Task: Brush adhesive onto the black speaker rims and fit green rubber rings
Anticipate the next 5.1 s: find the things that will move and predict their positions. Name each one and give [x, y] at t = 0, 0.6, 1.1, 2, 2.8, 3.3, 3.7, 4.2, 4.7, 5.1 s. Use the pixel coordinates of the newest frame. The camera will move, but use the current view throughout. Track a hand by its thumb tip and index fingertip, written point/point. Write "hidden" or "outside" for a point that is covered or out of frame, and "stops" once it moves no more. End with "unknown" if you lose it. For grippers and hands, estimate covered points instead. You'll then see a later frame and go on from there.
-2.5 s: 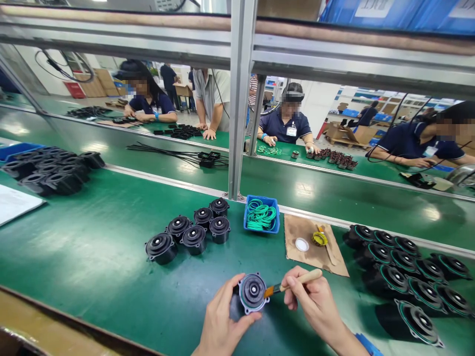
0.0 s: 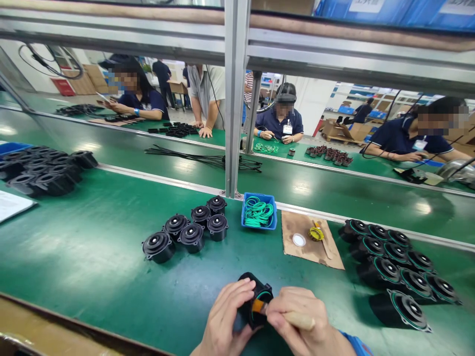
wooden-handled brush with orange bristles: [284, 314] [290, 283] [281, 321] [330, 285] [310, 289] [278, 286] [346, 268] [323, 242] [262, 199] [273, 200]
round black speaker: [255, 300] [256, 304] [254, 304] [252, 305] [261, 316] [264, 310] [344, 290] [361, 296] [379, 302] [379, 302]
round black speaker: [217, 226] [217, 226] [217, 226] [217, 226] [217, 226] [217, 226] [217, 226] [217, 226] [236, 272] [247, 291]
left hand: [260, 321]/[253, 296] [263, 322]/[254, 288] [268, 327]/[258, 282] [258, 335]/[243, 286] outside/[253, 294] [268, 323]/[260, 302] unknown
right hand: [275, 315]/[271, 330] [280, 279]/[282, 311] [276, 327]/[270, 337] [323, 286]/[307, 281] [301, 299]/[304, 308] [256, 330]/[274, 305] [355, 300]/[342, 284] [313, 253]/[316, 253] [251, 206]/[255, 204] [262, 201]/[264, 205]

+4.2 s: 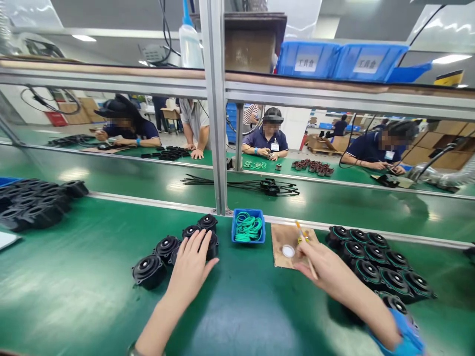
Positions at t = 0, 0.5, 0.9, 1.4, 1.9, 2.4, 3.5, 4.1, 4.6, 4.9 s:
wooden-handled brush with orange bristles: [307, 250] [251, 214] [261, 214] [261, 310] [264, 301] [265, 324] [270, 292] [272, 295] [272, 289] [267, 291]
round black speaker: [346, 300] [362, 304] stops
round black speaker: [209, 244] [228, 289] [239, 308] [237, 310] [237, 310] [238, 308] [241, 311] [240, 312] [240, 314] [239, 323]
green rubber ring: hidden hidden hidden [234, 305] [236, 309] [238, 307] [240, 311] [240, 312] [241, 314] [242, 323]
left hand: [215, 255]/[213, 236] [227, 300]/[231, 264] [240, 326]/[235, 286] [238, 331]/[230, 286] [241, 329]/[231, 305] [229, 324]/[232, 323] [240, 335]/[231, 296] [241, 334]/[231, 296] [241, 337]/[231, 297] [248, 338]/[235, 303]
right hand: [299, 262]/[301, 261] [242, 221]/[246, 219] [251, 216]/[253, 220] [247, 316]/[243, 321] [247, 327]/[244, 298] [257, 336]/[242, 336] [266, 283]/[264, 314] [264, 289]/[263, 314] [266, 285]/[265, 311] [261, 288]/[260, 313]

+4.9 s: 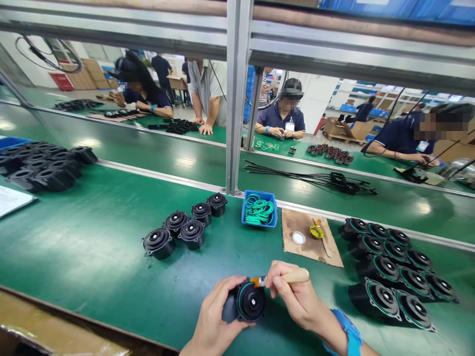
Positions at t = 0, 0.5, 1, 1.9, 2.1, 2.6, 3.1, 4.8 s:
wooden-handled brush with orange bristles: [281, 279] [290, 290] [281, 317] [280, 320] [278, 336] [281, 336] [283, 337] [361, 236]
round black speaker: [247, 302] [249, 300] [248, 299] [250, 305] [249, 305] [248, 307] [251, 307] [356, 252]
left hand: [255, 315]/[244, 283] [240, 305]/[246, 294] [237, 310]/[248, 294] [248, 312]/[250, 285] [249, 312]/[249, 283] [249, 323]/[251, 283] [252, 332]/[250, 283] unknown
right hand: [276, 276]/[272, 298] [282, 286]/[273, 297] [274, 320]/[270, 337] [277, 328]/[270, 340] [275, 346]/[270, 355] [277, 350]/[272, 355] [286, 353]/[266, 351] [362, 261]/[355, 251]

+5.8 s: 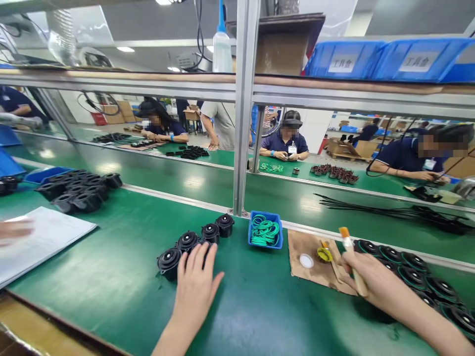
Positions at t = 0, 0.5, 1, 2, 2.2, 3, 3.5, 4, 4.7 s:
wooden-handled brush with orange bristles: [353, 261] [266, 230] [287, 226] [279, 313] [280, 325] [289, 291] [279, 283] [278, 284] [286, 295]
round black speaker: [382, 299] [392, 304] stops
round black speaker: [197, 259] [231, 293] [247, 304] [247, 304] [248, 302] [247, 303] [247, 303] [247, 304] [250, 320]
green rubber ring: hidden hidden [269, 233] [248, 304] [249, 303] [247, 304] [247, 304] [247, 304] [252, 322]
left hand: [216, 269]/[216, 249] [227, 304]/[232, 274] [242, 322]/[236, 284] [243, 319]/[243, 312] [238, 319]/[248, 319] [251, 320]/[240, 293] [252, 323]/[241, 294] [253, 323]/[242, 295] [252, 331]/[246, 307]
right hand: [344, 275]/[345, 274] [261, 238]/[259, 238] [270, 232]/[273, 236] [263, 320]/[254, 305] [270, 329]/[252, 320] [284, 277]/[280, 300] [271, 276]/[272, 306] [269, 278]/[270, 312] [277, 287]/[282, 326]

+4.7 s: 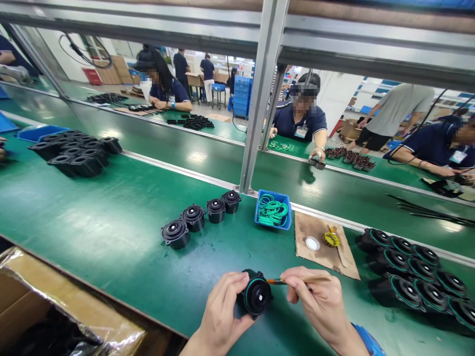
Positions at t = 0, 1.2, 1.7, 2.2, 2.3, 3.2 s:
wooden-handled brush with orange bristles: [298, 280] [297, 282] [291, 295] [271, 307] [272, 306] [307, 258]
round black speaker: [254, 295] [264, 298] [262, 291] [259, 279] stops
green rubber ring: [256, 296] [268, 301] [267, 291] [263, 279] stops
left hand: [255, 303]/[251, 283] [258, 307]/[263, 289] [263, 301]/[262, 279] [249, 292]/[258, 266] [249, 292]/[256, 265] [252, 293]/[254, 267]
right hand: [291, 272]/[291, 307] [288, 277]/[289, 304] [282, 293]/[278, 306] [269, 331]/[273, 332] [264, 328]/[274, 329] [297, 257]/[284, 262]

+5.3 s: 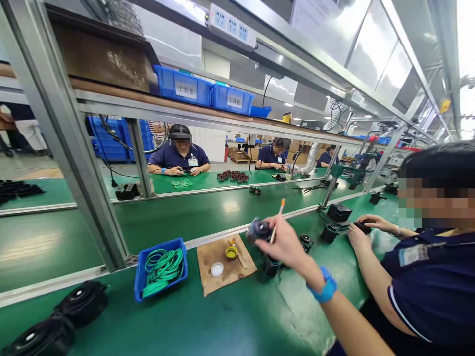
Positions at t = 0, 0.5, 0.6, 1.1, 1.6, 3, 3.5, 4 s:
wooden-handled brush with orange bristles: [277, 222] [263, 222] [260, 222] [247, 222] [185, 279] [175, 250] [170, 255] [163, 256]
round black speaker: [83, 303] [83, 303] [83, 303] [83, 303] [82, 350] outside hidden hidden

